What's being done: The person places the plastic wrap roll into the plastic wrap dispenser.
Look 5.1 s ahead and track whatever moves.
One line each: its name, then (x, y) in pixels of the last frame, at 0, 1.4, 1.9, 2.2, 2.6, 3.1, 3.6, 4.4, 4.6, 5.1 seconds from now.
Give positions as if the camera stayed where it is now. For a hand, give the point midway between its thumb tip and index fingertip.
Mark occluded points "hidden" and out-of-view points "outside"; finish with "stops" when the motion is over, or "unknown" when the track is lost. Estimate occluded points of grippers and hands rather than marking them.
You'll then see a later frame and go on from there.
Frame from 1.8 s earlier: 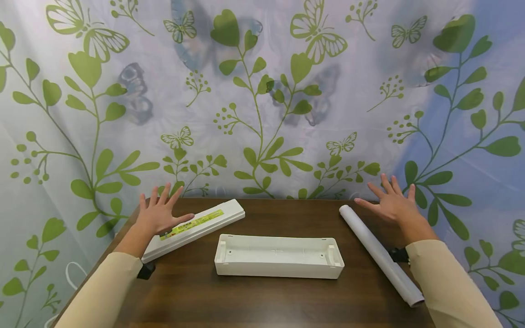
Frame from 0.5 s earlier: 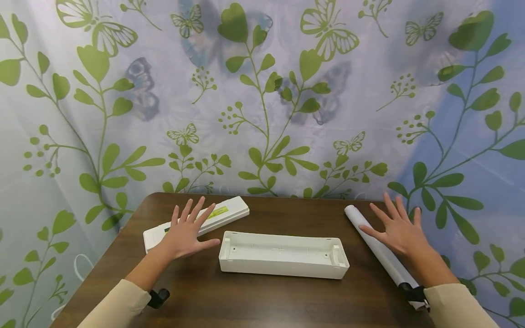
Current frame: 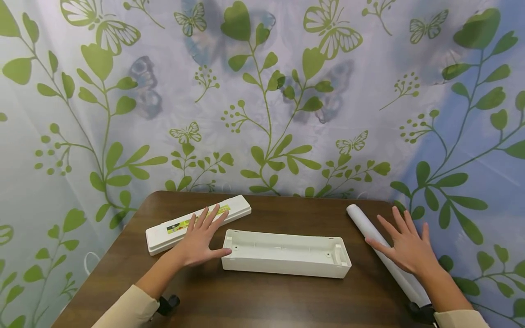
white plastic wrap roll: (383, 253) (383, 253) (383, 253) (378, 250) (378, 249) (377, 250) (377, 251) (374, 249) (372, 248) (365, 244)
left hand: (232, 232) (238, 244) (234, 234) (232, 229) (231, 231) stops
right hand: (379, 228) (397, 259) (392, 260) (390, 262) (392, 262) (391, 264) (391, 264) (390, 262) (388, 262) (383, 257)

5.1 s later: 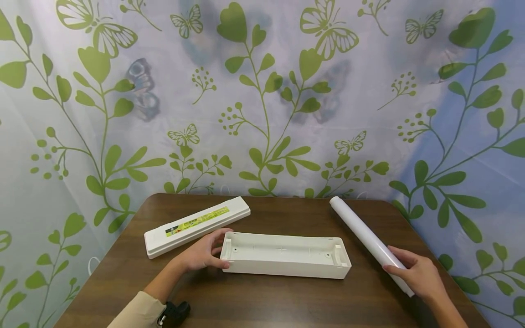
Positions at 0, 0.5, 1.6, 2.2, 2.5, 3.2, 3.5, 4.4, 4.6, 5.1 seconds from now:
white plastic wrap roll: (370, 244) (363, 237) (333, 227) (317, 226) (310, 228) (297, 232) (293, 235) (285, 245) (284, 246) (283, 250)
right hand: (391, 258) (383, 250) (357, 237) (342, 238) (336, 238) (328, 240) (324, 242) (318, 248) (316, 249) (315, 252)

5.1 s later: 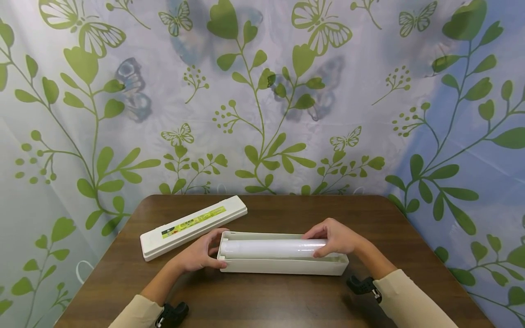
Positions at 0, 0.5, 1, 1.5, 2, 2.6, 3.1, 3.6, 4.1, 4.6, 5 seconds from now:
right hand: (312, 250) (313, 251) (314, 250) (314, 251) (314, 252) (317, 249) (327, 242) (338, 237) (341, 239) (342, 241) (341, 244)

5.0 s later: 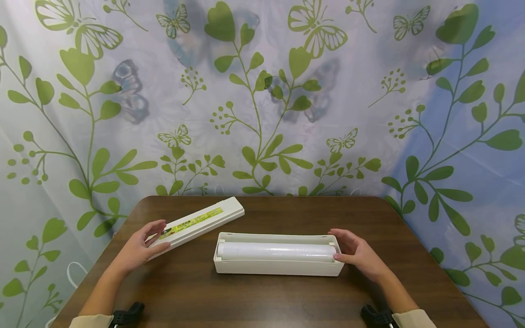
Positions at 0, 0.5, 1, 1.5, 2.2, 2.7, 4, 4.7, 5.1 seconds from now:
left hand: (170, 234) (161, 231) (157, 231) (156, 236) (155, 243) stops

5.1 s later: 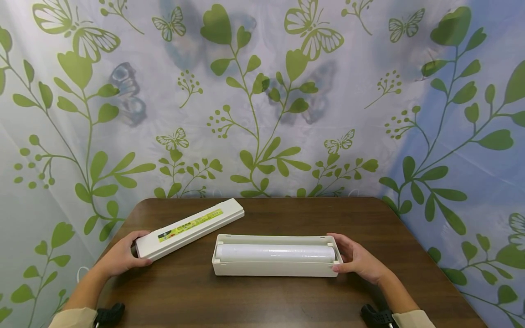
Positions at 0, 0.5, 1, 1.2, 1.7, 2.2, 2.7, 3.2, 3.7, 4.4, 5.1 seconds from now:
white dispenser lid with green label: (191, 229) (193, 228) (199, 226) (202, 224) (209, 220) (218, 217) (228, 217) (237, 218) (244, 218) (255, 221) (265, 231)
left hand: (154, 248) (157, 246) (163, 242) (166, 240) (173, 237) (181, 234) (189, 234) (196, 233) (202, 233) (208, 236) (216, 242)
right hand: (334, 252) (334, 252) (334, 252) (335, 252) (335, 252) (335, 252) (336, 252) (333, 244) (325, 228) (320, 216) (319, 221)

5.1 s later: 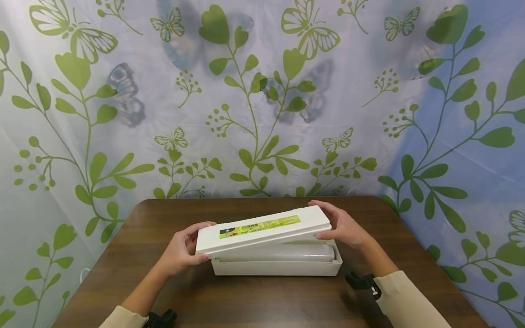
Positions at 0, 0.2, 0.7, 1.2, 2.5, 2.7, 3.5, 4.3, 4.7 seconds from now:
white dispenser lid with green label: (263, 231) (265, 232) (265, 234) (269, 235) (276, 244) stops
left hand: (214, 241) (215, 241) (216, 239) (219, 237) (227, 243) (228, 244) (229, 244) (225, 248) (224, 250)
right hand: (318, 220) (318, 222) (318, 226) (322, 229) (329, 243) (329, 243) (328, 245) stops

